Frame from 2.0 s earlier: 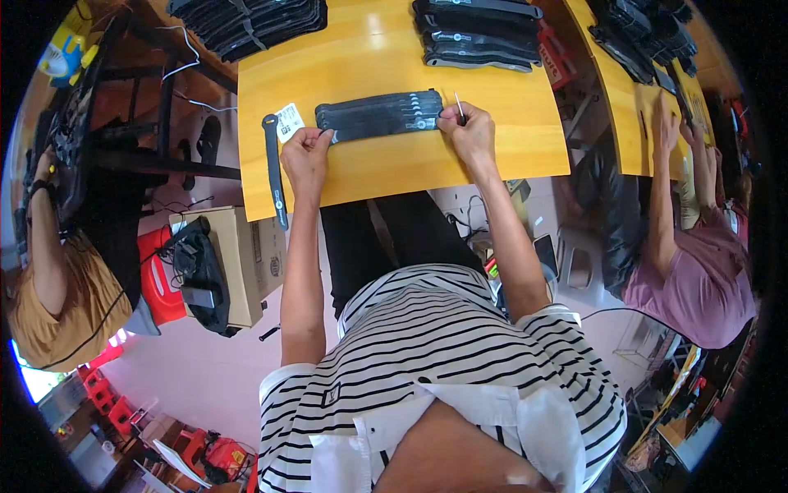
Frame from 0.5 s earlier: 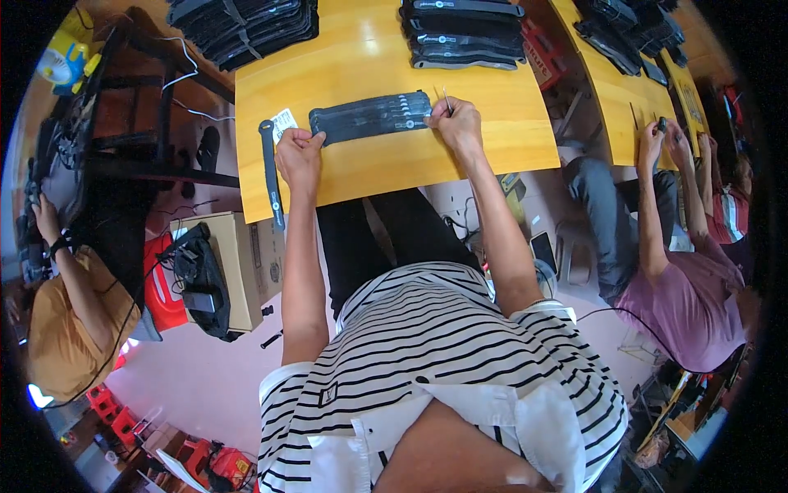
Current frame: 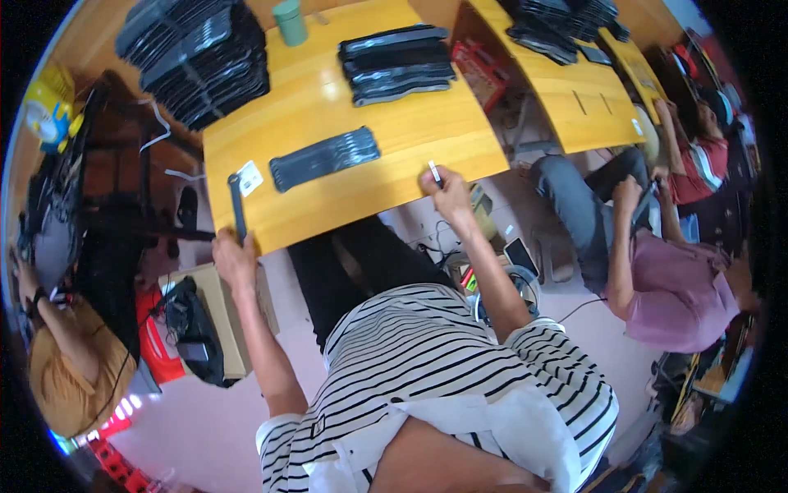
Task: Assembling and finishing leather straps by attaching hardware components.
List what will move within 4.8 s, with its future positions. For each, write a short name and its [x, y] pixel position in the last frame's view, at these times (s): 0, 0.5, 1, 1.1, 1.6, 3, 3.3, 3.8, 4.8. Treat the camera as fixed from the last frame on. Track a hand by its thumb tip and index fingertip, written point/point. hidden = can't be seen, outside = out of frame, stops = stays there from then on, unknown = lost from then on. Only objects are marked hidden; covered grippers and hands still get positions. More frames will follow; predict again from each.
orange-handled pointed tool: [437, 177] [402, 210] [353, 254] [355, 251] [348, 221] hidden hidden hidden hidden
black strap with white logo: [239, 216] [266, 225] [271, 220] [252, 224] [262, 211] [272, 234] [283, 238] [291, 244] [288, 211]
left hand: [250, 233]/[232, 231] [290, 226]/[284, 225] [297, 229]/[300, 217] [278, 229]/[278, 217] [286, 214]/[288, 203] [331, 200]/[319, 193] [327, 198]/[317, 197] [330, 195]/[321, 195] [340, 215]/[336, 210]
right hand: [424, 175]/[425, 180] [323, 247]/[327, 243] [324, 227]/[326, 234] [333, 214]/[325, 229] [348, 228]/[341, 223] [354, 220]/[339, 192] [358, 222]/[338, 191] [360, 212]/[343, 183] [369, 219]/[353, 214]

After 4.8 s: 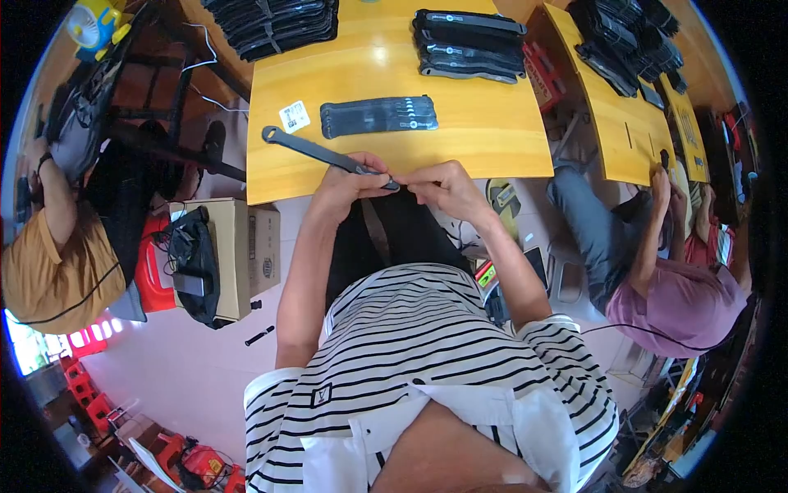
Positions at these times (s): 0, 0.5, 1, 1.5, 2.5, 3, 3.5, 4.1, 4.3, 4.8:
orange-handled pointed tool: hidden hidden [446, 204] [453, 207] [470, 215] [632, 166] [597, 155] [502, 177] [467, 186] [468, 179]
black strap with white logo: hidden hidden hidden hidden hidden [610, 124] [551, 82] [390, 173] [370, 158] [377, 160]
black strap with white logo: [330, 157] [345, 127] [382, 128] [426, 139] [448, 190] [350, 228] [273, 151] stops
left hand: [384, 174]/[380, 168] [404, 178]/[391, 183] [399, 188]/[392, 207] [423, 193]/[418, 220] [448, 196]/[438, 230] [288, 261]/[283, 287] [261, 188]/[284, 204] [379, 177]/[402, 191] [388, 157]/[406, 165] [346, 154]/[354, 156]
right hand: [412, 185]/[397, 176] [412, 183]/[400, 169] [424, 190]/[408, 180] [433, 194]/[442, 197] [463, 184]/[471, 204] [648, 151]/[644, 160] [608, 123]/[600, 131] [460, 187]/[445, 176] [449, 188]/[442, 173] [444, 167]/[442, 171]

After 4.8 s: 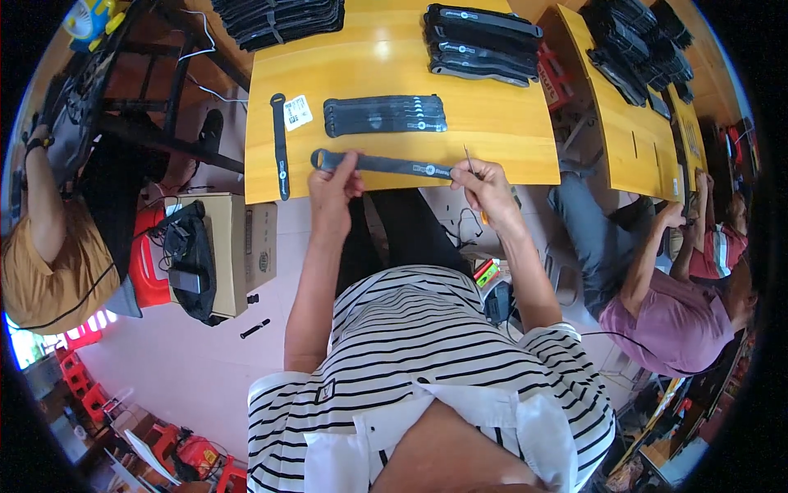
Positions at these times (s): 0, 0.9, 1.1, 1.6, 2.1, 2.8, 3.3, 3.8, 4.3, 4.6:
orange-handled pointed tool: [477, 185] [461, 125] [459, 124] [458, 123] [456, 123] [479, 132] [443, 161] [395, 200] hidden hidden
black strap with white logo: [385, 164] [387, 129] stops
black strap with white logo: [281, 147] [281, 147] [281, 147] [281, 147] [281, 147] [279, 119] [273, 148] [330, 139] [305, 154] [305, 151]
left hand: [352, 154]/[360, 156] [330, 131]/[325, 132] [330, 132]/[324, 133] [331, 133]/[324, 134] [332, 131]/[324, 133] [295, 136]/[291, 137] [287, 167]/[280, 165] [354, 173]/[355, 166] [336, 162]/[344, 157] [341, 162]/[345, 158]
right hand: [452, 171]/[450, 175] [441, 131]/[448, 135] [440, 131]/[447, 135] [440, 130]/[447, 135] [440, 129]/[447, 135] [463, 133]/[464, 142] [425, 175]/[427, 175] [369, 192]/[373, 181] [392, 186]/[374, 175] [385, 200]/[367, 171]

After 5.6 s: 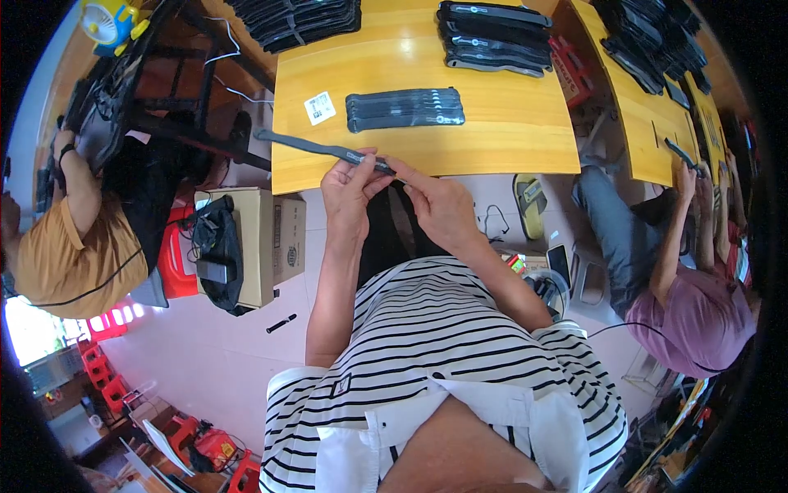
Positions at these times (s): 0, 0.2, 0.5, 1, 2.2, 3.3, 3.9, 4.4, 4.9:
orange-handled pointed tool: hidden hidden hidden hidden hidden [417, 200] hidden hidden [542, 198]
black strap with white logo: [325, 150] [322, 152] [331, 167] [323, 182] [337, 149] [353, 155] [392, 188] [404, 176] [269, 202]
left hand: [371, 156]/[374, 149] [376, 159]/[377, 151] [385, 160]/[384, 154] [385, 164]/[380, 156] [382, 170]/[383, 183] [372, 201]/[370, 219] [400, 224]/[388, 243] [403, 210]/[402, 234] [234, 217]/[231, 244]
right hand: [411, 188]/[395, 158] [412, 190]/[394, 160] [417, 190]/[400, 157] [414, 185]/[398, 159] [411, 183]/[394, 167] [392, 207]/[389, 204] [406, 215]/[417, 229] [406, 210]/[418, 226] [548, 150]/[558, 167]

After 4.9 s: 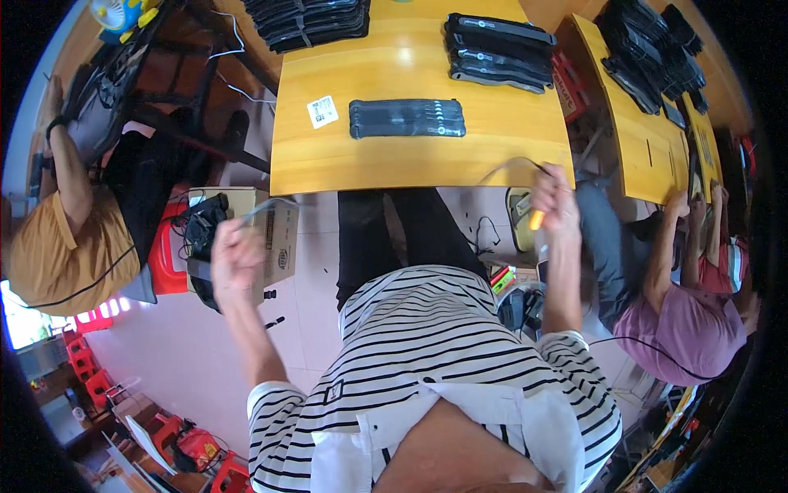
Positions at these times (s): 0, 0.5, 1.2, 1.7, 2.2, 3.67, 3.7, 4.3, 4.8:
orange-handled pointed tool: [538, 212] [544, 214] [536, 221] [508, 224] [476, 226] [482, 132] stops
black strap with white logo: [513, 161] [498, 208] [489, 210] [420, 220] [391, 209] [406, 136] stops
black strap with white logo: [268, 203] [203, 125] [299, 133] stops
left hand: [232, 217]/[228, 244] [202, 155]/[217, 142] [295, 168]/[319, 194] [427, 220]/[438, 245] [423, 207]/[430, 206] [358, 133]/[352, 135] stops
right hand: [546, 165]/[554, 183] [537, 187]/[541, 195] [524, 198]/[531, 213] [467, 256]/[463, 249] [453, 226]/[453, 218] [459, 138]/[463, 138] stops

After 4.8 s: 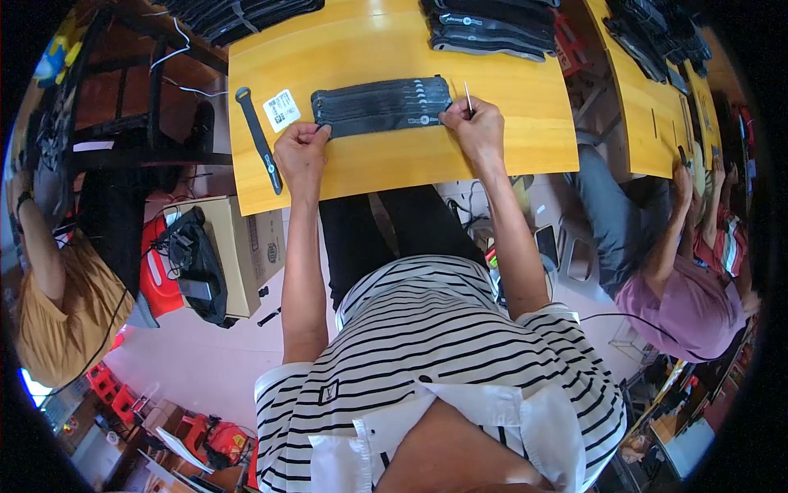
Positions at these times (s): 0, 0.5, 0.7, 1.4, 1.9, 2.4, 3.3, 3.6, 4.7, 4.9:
orange-handled pointed tool: [469, 106] [468, 98] [481, 104] [476, 122] [477, 134] [478, 147] [473, 115] [471, 114] [455, 137] [443, 150]
black strap with white logo: [259, 139] [259, 139] [259, 139] [256, 145] [333, 182] [380, 159] [385, 127] stops
left hand: [327, 127]/[318, 131] [322, 125]/[308, 127] [308, 127]/[300, 127] [258, 141]/[253, 143] [332, 176]/[323, 165] [319, 156]/[324, 146] [327, 130]/[320, 130] [326, 130]/[319, 129] [377, 107]/[366, 101] [395, 117]/[377, 107]
right hand: [443, 115]/[451, 116] [448, 110]/[455, 111] [462, 114]/[463, 117] [453, 125]/[451, 128] [391, 206]/[392, 200] [451, 154]/[452, 157] [449, 121]/[454, 128] [448, 120]/[454, 126] [443, 139]/[450, 140] [432, 149]/[438, 148]

